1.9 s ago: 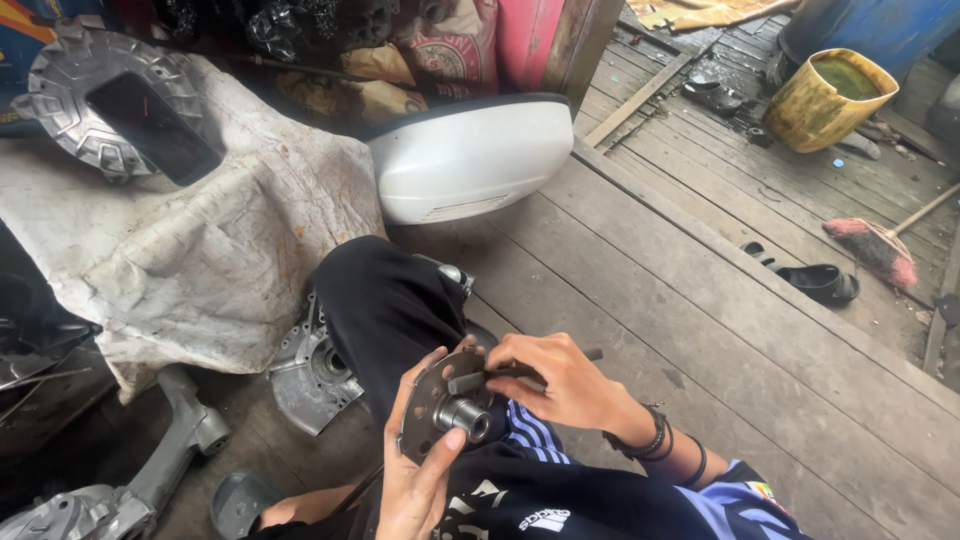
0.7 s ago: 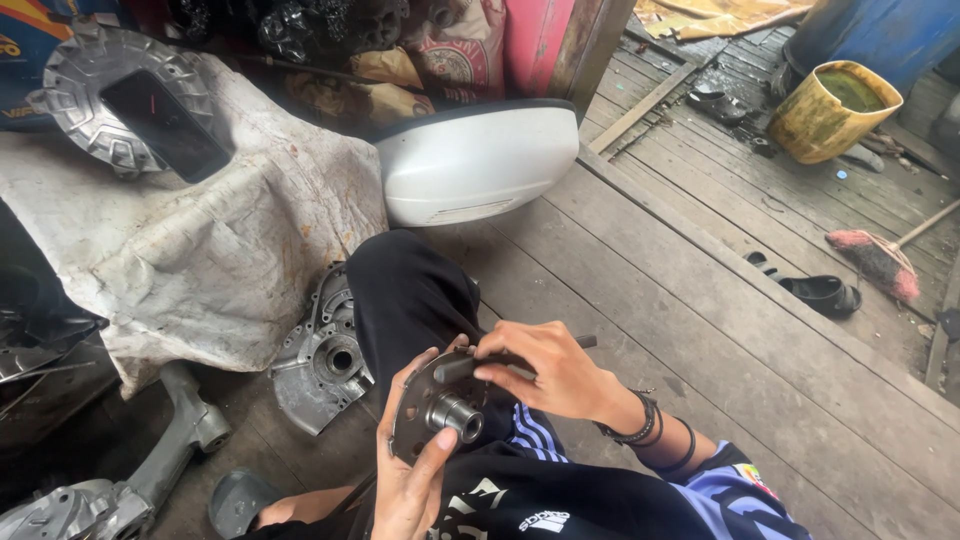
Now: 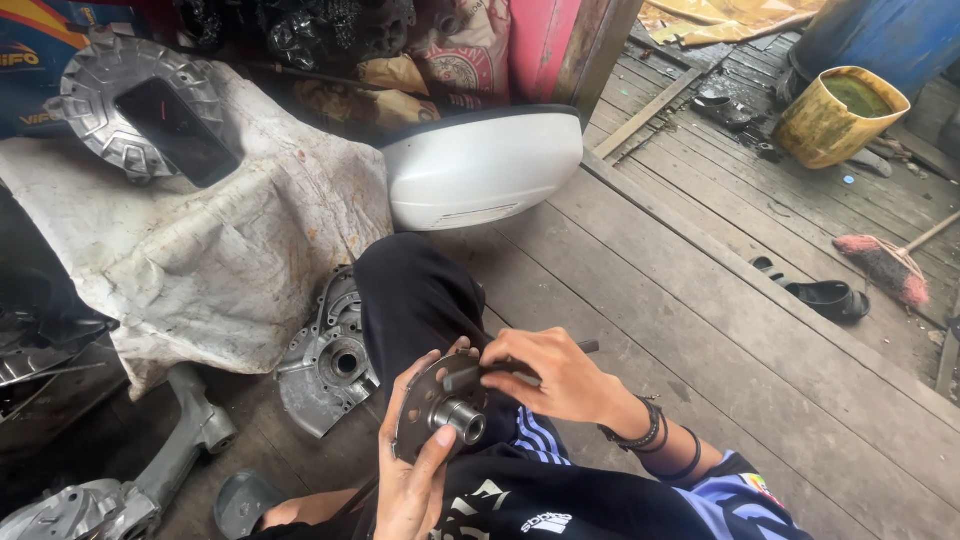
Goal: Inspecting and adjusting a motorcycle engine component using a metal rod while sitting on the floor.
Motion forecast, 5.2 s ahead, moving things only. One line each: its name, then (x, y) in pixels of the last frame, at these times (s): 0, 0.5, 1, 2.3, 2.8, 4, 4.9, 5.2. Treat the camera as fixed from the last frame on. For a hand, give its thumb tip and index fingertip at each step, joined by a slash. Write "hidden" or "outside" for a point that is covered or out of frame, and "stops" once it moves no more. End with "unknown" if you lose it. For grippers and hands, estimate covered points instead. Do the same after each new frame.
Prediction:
perforated metal clutch plate with hub: (441, 409) (439, 409) (423, 410) (280, 506) (315, 484) (298, 491) (320, 479) (322, 475)
bent dark metal rod: (519, 363) (512, 359) (491, 370) (438, 392) (435, 397) (431, 390) (443, 399) (445, 387)
left hand: (453, 423)/(441, 350) (446, 421)/(438, 353) (438, 434)/(424, 353) (256, 532)/(261, 450) (259, 512)/(304, 427) (249, 530)/(294, 444) (265, 510)/(312, 434) (264, 501)/(310, 431)
right hand: (483, 380)/(488, 367) (480, 370)/(486, 361) (467, 381)/(468, 370) (416, 401)/(414, 386) (429, 403)/(414, 398) (430, 393)/(419, 393) (440, 408)/(426, 405) (442, 393)/(429, 393)

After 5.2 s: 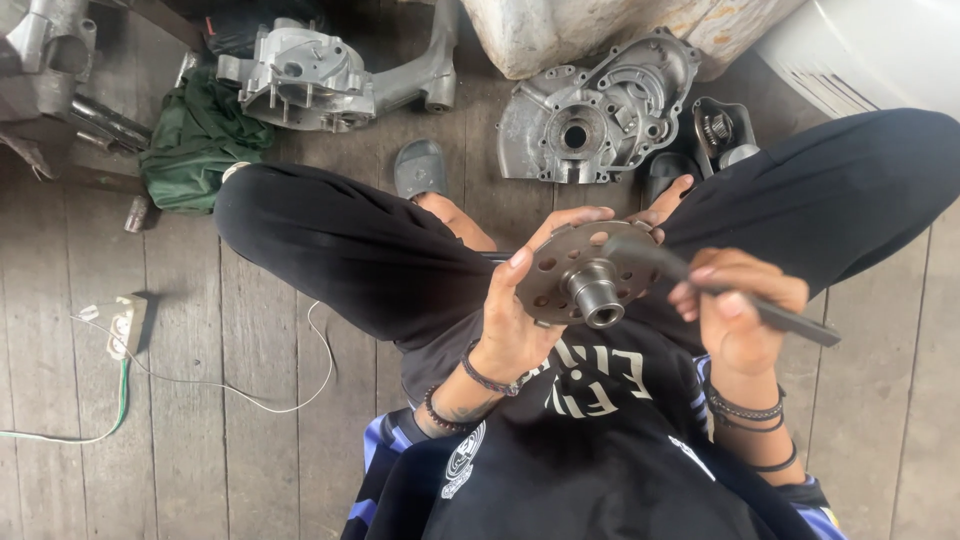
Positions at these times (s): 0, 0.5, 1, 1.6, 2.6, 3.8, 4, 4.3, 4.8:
perforated metal clutch plate with hub: (590, 274) (572, 241) (577, 240) (557, 241) (563, 244) (541, 247) (544, 248) (542, 251) (548, 256)
bent dark metal rod: (723, 291) (761, 321) (688, 316) (664, 298) (602, 337) (618, 309) (614, 317) (623, 299) (643, 304)
left hand: (530, 246)/(608, 218) (513, 216)/(572, 171) (492, 230)/(576, 157) (493, 240)/(530, 182) (555, 268)/(530, 179) (443, 274)/(515, 172) (445, 276)/(522, 173) (442, 276)/(516, 179) (445, 267)/(529, 185)
right hand: (717, 295)/(695, 276) (778, 330)/(742, 314) (685, 311)/(651, 308) (681, 295)/(645, 290) (618, 368)/(596, 334) (631, 318)/(614, 301) (629, 327)/(610, 312) (642, 310)/(625, 293) (661, 315)/(641, 298)

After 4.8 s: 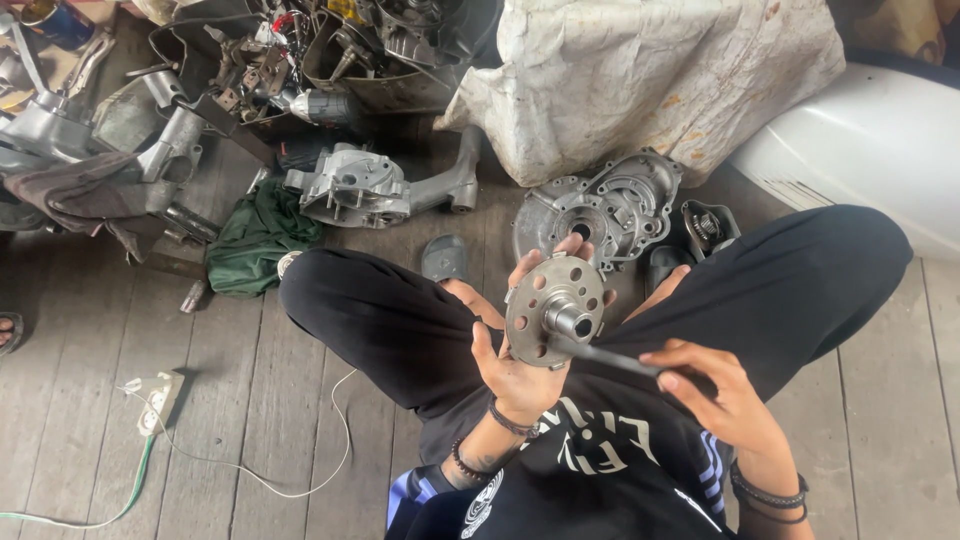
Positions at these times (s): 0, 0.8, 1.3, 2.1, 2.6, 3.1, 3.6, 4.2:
perforated metal clutch plate with hub: (555, 310) (567, 319) (565, 317) (568, 318) (565, 323) (570, 326) (579, 333) (586, 333)
bent dark metal rod: (645, 368) (681, 336) (670, 342) (720, 311) (657, 342) (673, 336) (679, 342) (679, 345)
left hand: (474, 319)/(539, 257) (511, 320)/(571, 267) (512, 324)/(571, 266) (555, 327)/(567, 272) (542, 335)/(567, 276) (547, 340)/(572, 271) (560, 346)/(589, 271) (568, 343)/(601, 272)
right hand: (662, 377)/(643, 362) (674, 339)/(689, 339) (668, 343)/(679, 343) (725, 318)/(723, 315) (660, 349)/(660, 349) (675, 344)/(675, 344) (677, 350)/(678, 346) (679, 358)/(679, 348)

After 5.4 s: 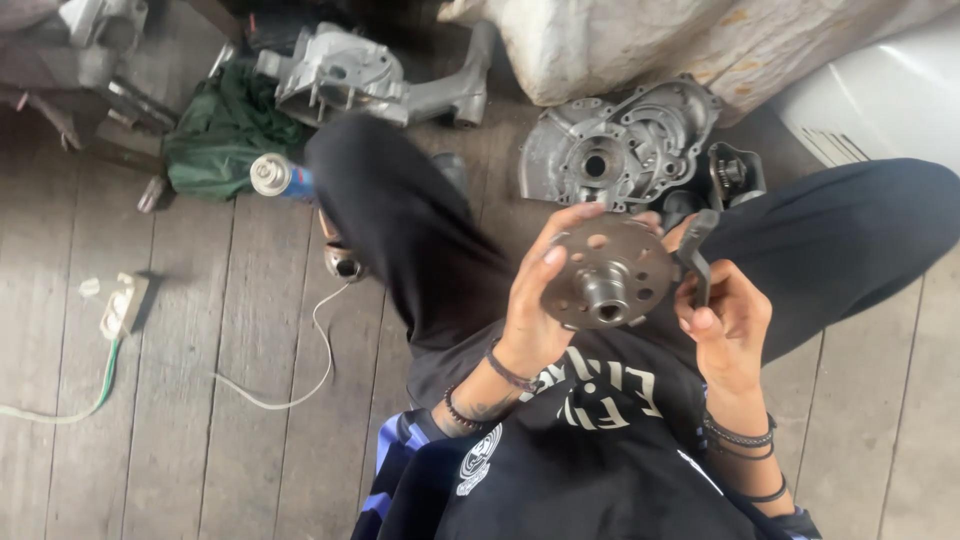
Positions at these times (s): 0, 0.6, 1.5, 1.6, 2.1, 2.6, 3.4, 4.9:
perforated metal clutch plate with hub: (603, 276) (670, 273) (638, 230) (639, 231) (630, 231) (625, 230) (630, 206) (639, 249)
bent dark metal rod: (699, 273) (744, 237) (702, 205) (699, 206) (692, 203) (686, 203) (684, 194) (705, 284)
left hand: (568, 245)/(615, 203) (473, 213)/(511, 182) (365, 249)/(369, 215) (365, 251)/(372, 215) (367, 252)/(374, 217) (354, 246)/(355, 210) (345, 208)/(356, 185) (662, 287)/(629, 208)
right hand: (696, 309)/(682, 298) (710, 284)/(716, 268) (673, 234)/(668, 225) (670, 232)/(666, 224) (660, 230)/(661, 222) (656, 226)/(658, 220) (659, 208)/(661, 207) (707, 282)/(697, 290)

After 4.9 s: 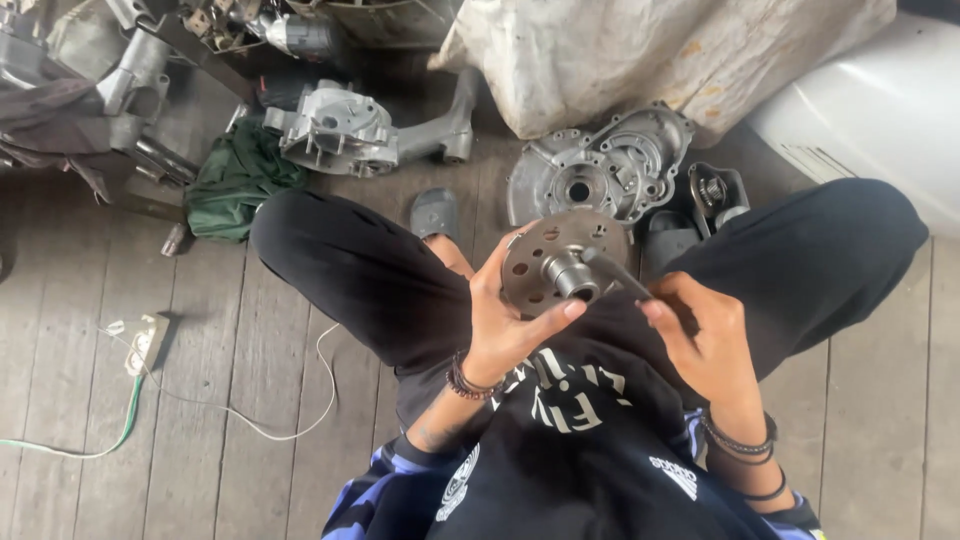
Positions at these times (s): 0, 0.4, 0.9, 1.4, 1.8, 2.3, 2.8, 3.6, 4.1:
perforated metal clutch plate with hub: (564, 267) (576, 273) (564, 276) (560, 280) (555, 282) (556, 285) (555, 287) (583, 297) (581, 305)
bent dark metal rod: (648, 297) (668, 295) (657, 295) (650, 292) (633, 298) (643, 299) (656, 297) (669, 282) (655, 301)
left hand: (585, 300)/(554, 230) (593, 310)/(567, 236) (586, 315)/(568, 238) (581, 317)/(567, 246) (579, 322)/(565, 253) (577, 320)/(567, 277) (581, 321)/(572, 262) (615, 332)/(607, 264) (610, 347)/(607, 279)
right hand: (646, 295)/(644, 304) (665, 292)/(659, 301) (648, 294)/(651, 301) (641, 289)/(641, 282) (632, 298)/(626, 298) (639, 298)/(638, 296) (655, 292)/(652, 291) (620, 282)/(662, 285) (601, 302)/(642, 299)

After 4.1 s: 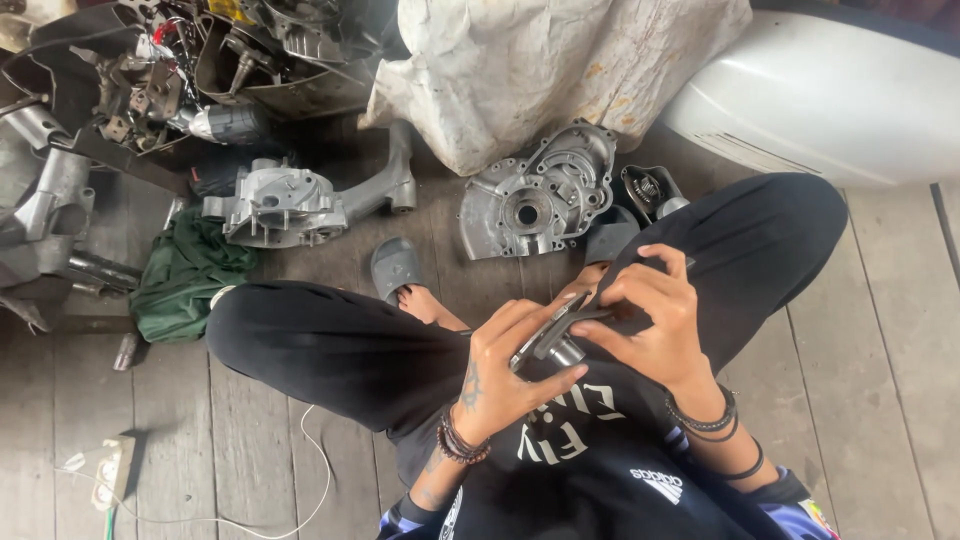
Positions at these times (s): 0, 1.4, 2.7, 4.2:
perforated metal clutch plate with hub: (550, 333) (555, 336) (535, 319) (532, 321)
left hand: (587, 367)/(568, 302) (591, 368)/(572, 305) (563, 349)/(542, 312) (570, 349)/(544, 312)
right hand: (568, 324)/(606, 313) (586, 317)/(624, 307) (606, 299)/(602, 292) (591, 315)/(585, 313)

